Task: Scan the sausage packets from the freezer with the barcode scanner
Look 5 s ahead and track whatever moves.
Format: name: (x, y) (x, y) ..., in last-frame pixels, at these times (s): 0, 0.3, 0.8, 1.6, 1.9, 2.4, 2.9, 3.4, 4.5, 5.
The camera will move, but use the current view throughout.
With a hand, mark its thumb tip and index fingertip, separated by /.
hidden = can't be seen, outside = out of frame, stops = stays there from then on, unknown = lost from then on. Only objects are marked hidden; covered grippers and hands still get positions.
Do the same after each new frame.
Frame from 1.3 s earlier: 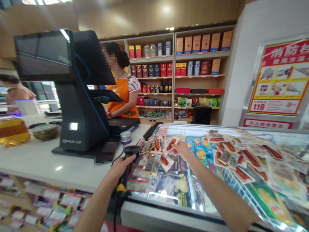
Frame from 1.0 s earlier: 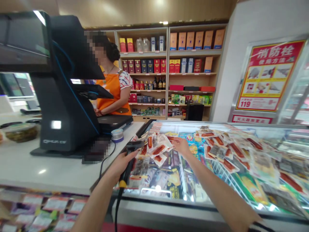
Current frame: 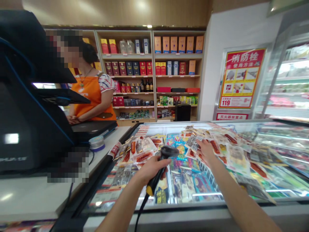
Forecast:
black and yellow barcode scanner: (162, 164) (161, 164) (157, 164) (120, 157) (127, 156) (155, 159) (146, 161) (152, 159) (155, 158) (156, 153)
grey snack packet: (195, 144) (189, 140) (183, 139) (148, 144) (150, 147) hidden hidden hidden hidden hidden
red sausage packet: hidden hidden hidden (192, 152) (192, 152) (190, 152) (184, 153) (187, 145) stops
left hand: (170, 160)/(167, 166) (169, 161)/(167, 168) (166, 162)/(164, 169) (127, 149)/(126, 156) (135, 149)/(134, 156) (162, 154)/(160, 159) (155, 156)/(152, 162) (159, 154)/(157, 161) (164, 155)/(161, 162) (165, 149)/(161, 157)

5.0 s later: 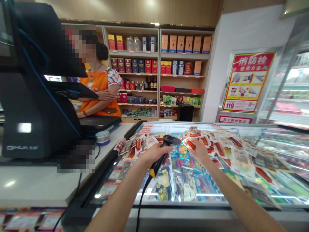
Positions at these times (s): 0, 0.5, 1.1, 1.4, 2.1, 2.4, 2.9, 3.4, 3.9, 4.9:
black and yellow barcode scanner: (164, 151) (166, 150) (146, 150) (140, 153) (166, 156) (182, 150) (216, 154) (214, 156) (225, 147) (220, 145)
red sausage packet: (191, 145) (187, 145) (171, 139) (159, 145) stops
red sausage packet: (215, 162) (215, 162) (215, 162) (215, 162) (197, 157) (191, 154) (191, 150) (184, 146) (155, 138) (156, 140)
red sausage packet: hidden hidden hidden hidden hidden hidden hidden hidden (199, 140) (191, 136)
left hand: (173, 147)/(169, 155) (172, 145)/(169, 151) (153, 144)/(151, 150) (147, 146)/(145, 153) (173, 151)/(170, 157) (184, 141)/(186, 150) (191, 154)/(184, 150) (179, 149)/(181, 146) (153, 140)/(151, 134) (187, 137)/(187, 136)
right hand: (190, 148)/(191, 141) (185, 147)/(188, 141) (170, 142)/(172, 138) (163, 141)/(163, 138) (199, 159)/(195, 157) (190, 148)/(186, 145) (212, 146)/(211, 152) (212, 149)/(210, 155) (222, 141)/(222, 146) (219, 139)/(217, 143)

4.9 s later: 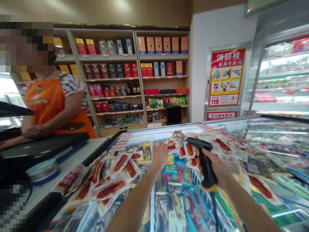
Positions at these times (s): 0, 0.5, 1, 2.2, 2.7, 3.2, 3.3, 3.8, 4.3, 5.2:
black and yellow barcode scanner: (205, 160) (198, 168) (196, 169) (212, 159) (198, 171) (199, 170) (200, 168) (208, 164) (217, 158) (204, 166)
red sausage packet: (171, 148) (162, 151) (152, 151) (136, 157) (136, 157) (136, 157) (136, 157) hidden hidden hidden
grey snack packet: (179, 136) (179, 136) (179, 136) (177, 137) (157, 141) (122, 150) (109, 151) (137, 160) hidden hidden
red sausage packet: (182, 151) (182, 151) (182, 151) (182, 151) (182, 151) (182, 151) (182, 151) (182, 151) (188, 150) (167, 151)
left hand: (168, 150)/(168, 148) (155, 152)/(157, 150) (145, 154)/(148, 151) (177, 141)/(176, 140) unknown
right hand: (202, 151)/(200, 157) (194, 158)/(192, 166) (193, 160)/(191, 169) (210, 149)/(208, 157) (193, 161)/(192, 168) (195, 161)/(193, 164) (197, 160)/(196, 164) (205, 157)/(203, 160) (216, 152)/(214, 156) (200, 158)/(198, 164)

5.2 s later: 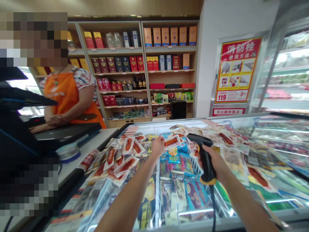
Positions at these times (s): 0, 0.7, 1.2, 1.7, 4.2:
black and yellow barcode scanner: (205, 155) (201, 157) (206, 157) (203, 158) (205, 148)
red sausage packet: (171, 142) (140, 149) (137, 155) stops
red sausage packet: (172, 140) (172, 140) (172, 140) (173, 141) (137, 148)
left hand: (163, 141)/(165, 142) (133, 145)/(136, 146) (154, 139)/(153, 138) (167, 138)/(166, 138) (176, 142)/(174, 138)
right hand: (202, 148)/(199, 153) (199, 150)/(196, 155) (204, 148)/(203, 153) (202, 149)/(198, 153) (202, 142)/(201, 147)

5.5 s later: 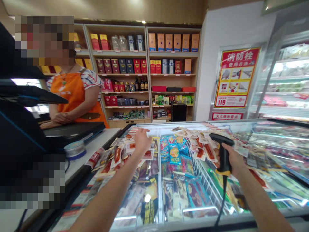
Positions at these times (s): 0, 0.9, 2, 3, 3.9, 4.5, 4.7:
black and yellow barcode scanner: (224, 151) (209, 158) (199, 167) (193, 171) (187, 165) (161, 152) (147, 154)
red sausage packet: (135, 137) (143, 138) hidden hidden hidden hidden hidden
red sausage packet: (194, 142) (176, 143) hidden hidden hidden hidden hidden
red sausage packet: hidden hidden hidden (165, 159) (153, 154) (143, 150) hidden
left hand: (150, 137)/(150, 132) (168, 151)/(170, 147) unknown
right hand: (220, 145)/(219, 149) (207, 150)/(205, 156) (196, 158)/(195, 166) (190, 161)/(188, 168) (185, 158)/(184, 163) (163, 149)/(159, 152) (169, 138)/(170, 135)

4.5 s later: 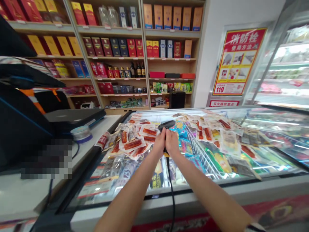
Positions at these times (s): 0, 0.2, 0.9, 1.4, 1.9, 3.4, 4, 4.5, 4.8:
black and yellow barcode scanner: (166, 133) (153, 135) (151, 134) (148, 134) (150, 138) (121, 133) (134, 134) (145, 138) (149, 142)
grey snack packet: (178, 115) (178, 115) (178, 120) (180, 125) (177, 124) hidden hidden hidden hidden
pale clear snack packet: hidden hidden hidden hidden hidden hidden (188, 130) (184, 126) (181, 126)
left hand: (165, 128)/(170, 133) (152, 128)/(158, 133) (151, 129)/(154, 133) (146, 129)/(152, 134) (150, 131)/(155, 140) (128, 128)/(127, 135) (140, 128)/(138, 137) (147, 130)/(149, 141) (152, 134)/(154, 144)
right hand: (168, 130)/(164, 133) (172, 121)/(172, 119) (178, 121)/(177, 119) (184, 122)/(184, 122) (178, 118)/(181, 113) unknown

